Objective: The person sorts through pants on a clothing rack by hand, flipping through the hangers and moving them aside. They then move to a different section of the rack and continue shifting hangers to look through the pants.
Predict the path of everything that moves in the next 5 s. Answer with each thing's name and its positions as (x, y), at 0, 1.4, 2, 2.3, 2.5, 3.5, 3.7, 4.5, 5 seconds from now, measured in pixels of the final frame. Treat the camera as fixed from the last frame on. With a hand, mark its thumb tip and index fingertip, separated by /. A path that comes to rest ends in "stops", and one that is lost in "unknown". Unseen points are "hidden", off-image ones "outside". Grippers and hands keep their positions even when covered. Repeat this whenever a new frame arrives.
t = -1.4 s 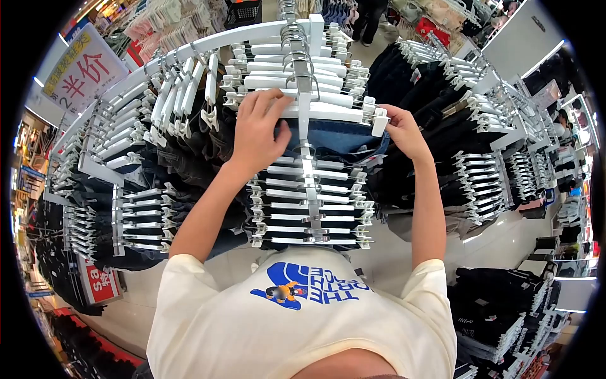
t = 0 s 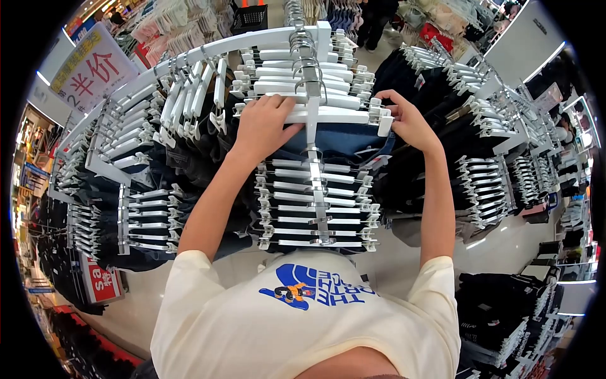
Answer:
blue jeans on white clip hanger: (339, 135) (335, 139) (331, 135) (330, 136) (339, 139) (348, 145) stops
left hand: (296, 125)/(291, 100) (296, 124)/(294, 102) (298, 123)/(295, 103) (298, 126)/(294, 104) (296, 123)/(293, 101) (302, 165)/(291, 139) (313, 193)/(309, 170) (348, 209)/(344, 204) (352, 203)/(341, 203)
right hand: (388, 125)/(373, 101) (388, 128)/(373, 110) (380, 120)/(374, 104) (395, 166)/(392, 163) (393, 222)/(390, 219) (388, 230)/(385, 225) (382, 238)/(380, 231) (408, 274)/(407, 268) (436, 292)/(434, 289)

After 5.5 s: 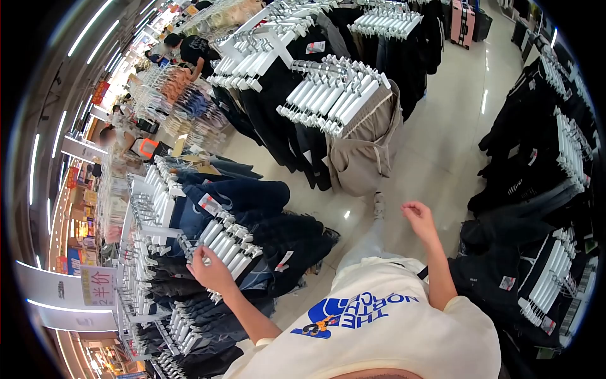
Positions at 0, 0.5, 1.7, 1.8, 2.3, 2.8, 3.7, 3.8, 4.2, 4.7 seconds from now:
beige pants on white clip hanger: (365, 140) (365, 140) (371, 129) (369, 126) (364, 122) (370, 119) (372, 125) stops
left hand: (204, 248)/(203, 247) (347, 142)/(339, 124) (355, 110)/(343, 97) (352, 107)/(334, 92) (349, 109)/(322, 96) (354, 108)/(331, 103) (340, 99)/(329, 98) (326, 97)/(317, 95) (303, 106)/(296, 96) (310, 99)/(302, 92)
right hand: (404, 208)/(402, 206) (436, 186)/(434, 182) (370, 87)/(358, 73) (369, 82)/(356, 68) (360, 85)/(344, 78) (357, 78)/(345, 75) (365, 76)/(356, 73) (358, 67)/(350, 64) (326, 73)/(318, 66) (334, 74)/(325, 66)

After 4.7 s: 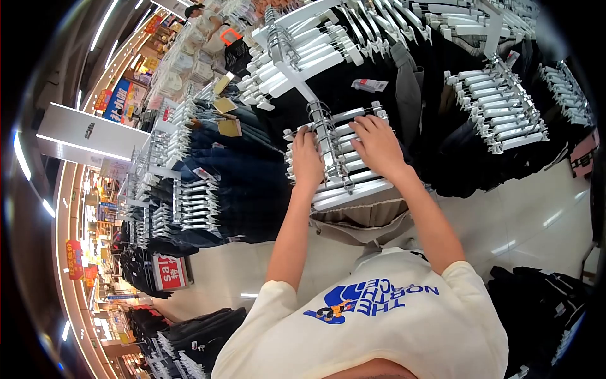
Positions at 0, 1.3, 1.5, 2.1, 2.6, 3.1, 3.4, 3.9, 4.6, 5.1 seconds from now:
left hand: (315, 147)/(312, 134) (319, 145)/(314, 132) (317, 144)/(313, 133) (319, 143)/(317, 138) (325, 145)/(320, 143) (326, 149)/(321, 142) (327, 149)/(322, 140) (327, 148)/(320, 140) (321, 149)/(318, 146) (322, 156)/(320, 147)
right hand: (355, 141)/(353, 124) (354, 141)/(357, 120) (356, 141)/(357, 127) (354, 143)/(354, 133) (355, 143)/(355, 136) (358, 140)/(356, 134) (359, 141)/(356, 138) stops

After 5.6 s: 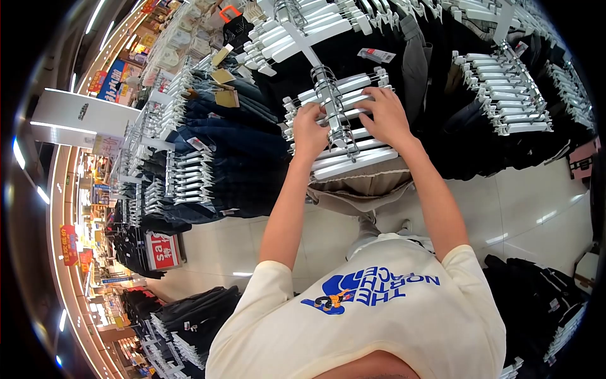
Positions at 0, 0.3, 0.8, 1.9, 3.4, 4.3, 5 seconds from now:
left hand: (328, 124)/(324, 114) (332, 123)/(325, 117) (337, 138)/(338, 115) (341, 150)/(345, 115) (345, 157)/(344, 145) (346, 155)/(339, 151) (346, 146)/(329, 146)
right hand: (364, 115)/(359, 108) (366, 114)/(361, 104) (362, 119)/(358, 108) (389, 133)/(381, 116) (394, 142)/(385, 121) (355, 155)/(361, 145) (357, 154)/(360, 149)

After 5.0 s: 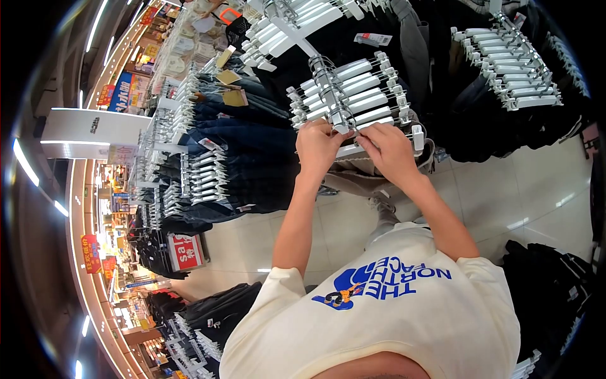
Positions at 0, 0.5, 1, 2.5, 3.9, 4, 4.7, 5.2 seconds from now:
beige pants on white clip hanger: (365, 169) (367, 168) (375, 170) (413, 161) (477, 126) stops
left hand: (351, 133)/(334, 135) (353, 135)/(337, 141) (351, 134)/(341, 136) (346, 136)/(344, 131) (527, 114)/(535, 97) (529, 110)/(536, 94) (532, 111)/(537, 94) (537, 105)/(537, 94)
right hand: (361, 139)/(364, 134) (360, 136)/(363, 133) (369, 144)/(368, 136) (440, 183)/(432, 173) (529, 193)/(530, 184) (533, 186)/(533, 177) (554, 130)/(553, 121) (543, 71)/(539, 60)

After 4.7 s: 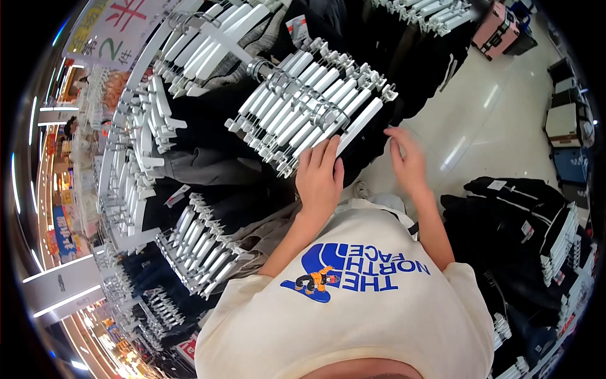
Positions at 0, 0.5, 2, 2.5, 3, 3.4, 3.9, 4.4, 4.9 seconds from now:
left hand: (338, 161)/(337, 137) (336, 158)/(333, 142) (274, 102)/(262, 95) (275, 104)/(260, 96) (274, 104)/(260, 98) (276, 104)/(261, 95) (272, 102)/(260, 96) stops
right hand: (393, 141)/(388, 131) (340, 89)/(329, 79) (301, 91)/(285, 74) (302, 90)/(287, 75) (302, 91)/(286, 75) (308, 92)/(292, 75) (307, 89)/(290, 74) (320, 84)/(293, 73) (324, 81)/(293, 72)

